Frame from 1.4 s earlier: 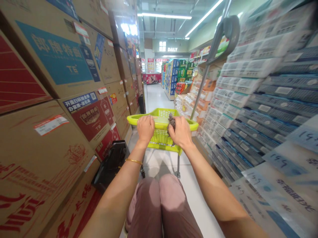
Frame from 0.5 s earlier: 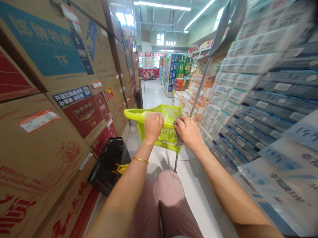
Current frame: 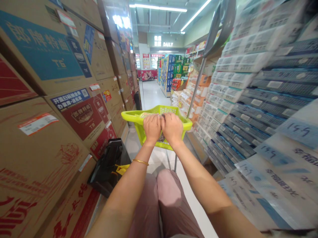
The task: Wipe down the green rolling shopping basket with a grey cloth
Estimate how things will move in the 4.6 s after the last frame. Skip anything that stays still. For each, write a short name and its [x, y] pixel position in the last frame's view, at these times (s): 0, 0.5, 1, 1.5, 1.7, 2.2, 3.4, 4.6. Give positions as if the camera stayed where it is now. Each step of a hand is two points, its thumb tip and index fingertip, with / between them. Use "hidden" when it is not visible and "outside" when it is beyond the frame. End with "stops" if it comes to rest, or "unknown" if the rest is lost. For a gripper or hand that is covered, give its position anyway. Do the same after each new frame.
grey cloth: [163, 127] [178, 128] [163, 124] [183, 123] [178, 126] [165, 125] [180, 122] [169, 128]
left hand: [159, 117]/[160, 117] [158, 117]/[159, 117] [158, 116]/[160, 118] [156, 116]/[157, 116] [158, 115]/[158, 116] [156, 115]/[157, 117] [158, 115]/[158, 118] [162, 118]/[162, 125]
right hand: [162, 118]/[163, 116] [176, 122]/[177, 121] [161, 116]/[163, 118] [180, 119]/[180, 119] [175, 117]/[175, 117] [163, 118]/[165, 118] [176, 115]/[176, 115] [167, 125]/[165, 121]

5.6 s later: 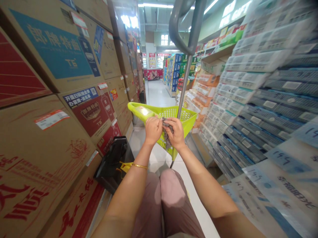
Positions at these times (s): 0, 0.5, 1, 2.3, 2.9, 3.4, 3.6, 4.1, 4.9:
green rolling shopping basket: [165, 124] [165, 125] [166, 124] [165, 124] [166, 124] [172, 124] [175, 125] [178, 126] [184, 126]
grey cloth: [167, 130] [174, 126] [166, 128] [175, 128] [164, 125] [171, 126] [169, 127] stops
left hand: [161, 119]/[161, 127] [160, 119]/[159, 128] [158, 119]/[156, 128] [160, 118]/[159, 127] [159, 118]/[157, 127] [157, 118]/[154, 126] [155, 117]/[153, 125] [165, 120]/[163, 126] [165, 120]/[163, 127]
right hand: [165, 127]/[164, 122] [174, 128]/[172, 124] [164, 127]/[164, 123] [175, 128]/[174, 125] [164, 129]/[163, 126] [171, 131]/[169, 127] [169, 131]/[167, 126] [166, 131]/[166, 125] [167, 132]/[166, 128]

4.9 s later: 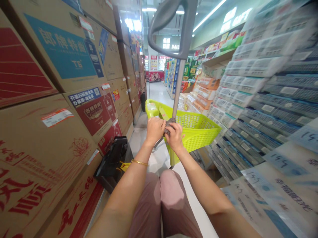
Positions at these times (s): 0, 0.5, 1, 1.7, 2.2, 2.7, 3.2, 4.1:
grey cloth: [168, 127] [174, 121] [167, 121] [166, 120] [186, 93] [180, 74] [170, 117] [172, 84]
left hand: [165, 121]/[163, 127] [169, 122]/[169, 117] [169, 122]/[165, 115] [164, 119]/[165, 115] [170, 88]/[169, 87] [175, 67]/[176, 66] [170, 83]/[170, 80] [165, 85]/[166, 78]
right hand: [168, 133]/[167, 129] [173, 127]/[174, 120] [185, 113]/[189, 114] [162, 134]/[163, 119] [187, 100]/[196, 80] [184, 68]/[181, 66] [170, 109]/[169, 108] [171, 80]/[171, 81]

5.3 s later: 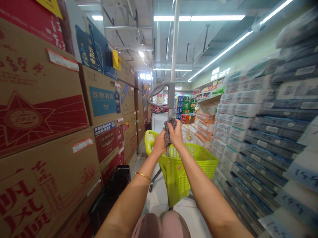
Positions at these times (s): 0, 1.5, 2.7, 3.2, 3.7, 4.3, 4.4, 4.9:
grey cloth: [169, 130] [172, 145] [170, 144] [173, 154] [171, 156] [169, 153] [168, 153] [177, 155]
left hand: [168, 138]/[169, 136] [165, 148]/[167, 150] [164, 148]/[167, 150] [166, 152]/[166, 154] [166, 153]/[165, 156] [164, 152]/[163, 156] [163, 152]/[162, 155] [162, 151]/[161, 155]
right hand: [169, 123]/[172, 120] [170, 141]/[172, 137] [169, 138]/[172, 136] [172, 157]/[172, 151] [172, 157]/[172, 152] [169, 156]/[169, 151] [166, 156]/[166, 151] [176, 157]/[176, 153]

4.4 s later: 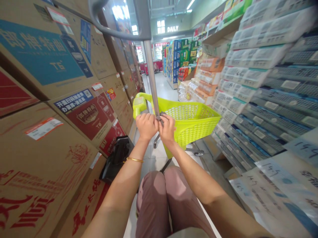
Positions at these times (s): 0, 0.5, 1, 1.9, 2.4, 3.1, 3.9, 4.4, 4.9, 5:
green rolling shopping basket: [181, 121] [179, 121] [179, 123] [178, 123] [176, 124] [175, 120] [171, 117] stops
grey cloth: [161, 119] [173, 119] [159, 120] [156, 121] [165, 126] [157, 125] [158, 126] [157, 121] [158, 122] [158, 126]
left hand: [155, 118]/[155, 122] [154, 118]/[153, 122] [152, 119]/[151, 122] [150, 119]/[151, 122] [150, 121]/[150, 116] [153, 129]/[158, 130] [149, 124]/[155, 125] [150, 124]/[156, 123] stops
right hand: [160, 122]/[159, 117] [172, 121]/[172, 117] [156, 123]/[156, 118] [155, 124]/[154, 119] [165, 126]/[164, 121] [157, 129]/[155, 125] [157, 130]/[155, 128] [155, 127]/[154, 122] [156, 126]/[155, 122] [157, 128]/[156, 124]

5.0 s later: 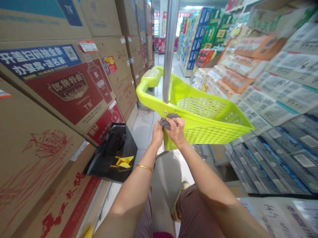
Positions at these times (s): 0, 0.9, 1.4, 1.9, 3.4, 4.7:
green rolling shopping basket: [192, 112] [193, 111] [191, 110] [190, 113] [188, 119] [190, 120]
grey cloth: [167, 121] [166, 123] [167, 126] [163, 126] [157, 126] [159, 122]
left hand: [161, 118]/[166, 120] [162, 121]/[166, 125] [159, 118]/[165, 121] [159, 120]/[163, 125] [150, 122]/[157, 124] [154, 124]/[159, 123]
right hand: [165, 124]/[164, 119] [166, 124]/[165, 122] [166, 128]/[163, 124] [163, 128]/[162, 124] [158, 129]/[156, 124] [158, 123]/[157, 119]

